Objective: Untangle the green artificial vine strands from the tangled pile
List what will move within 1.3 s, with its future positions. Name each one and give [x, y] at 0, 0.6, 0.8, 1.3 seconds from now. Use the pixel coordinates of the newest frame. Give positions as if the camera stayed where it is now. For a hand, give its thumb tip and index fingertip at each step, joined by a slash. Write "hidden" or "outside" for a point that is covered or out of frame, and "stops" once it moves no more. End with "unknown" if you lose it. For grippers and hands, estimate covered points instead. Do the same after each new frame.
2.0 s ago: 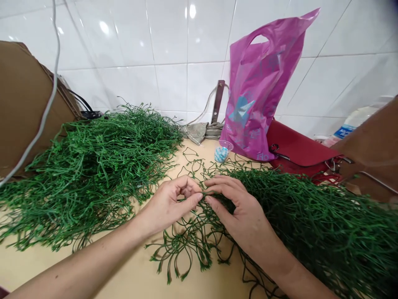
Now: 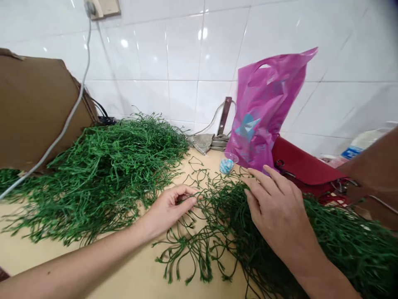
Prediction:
small bunch of green vine strands: [192, 239] [189, 254] [189, 258] [191, 254]
left hand: [203, 200]/[198, 201] [200, 216]/[196, 211] [201, 216]/[199, 218] [202, 216]/[199, 216]
right hand: [247, 189]/[239, 179] [204, 211]/[201, 214] [206, 211]/[201, 213] [209, 211]/[203, 215]

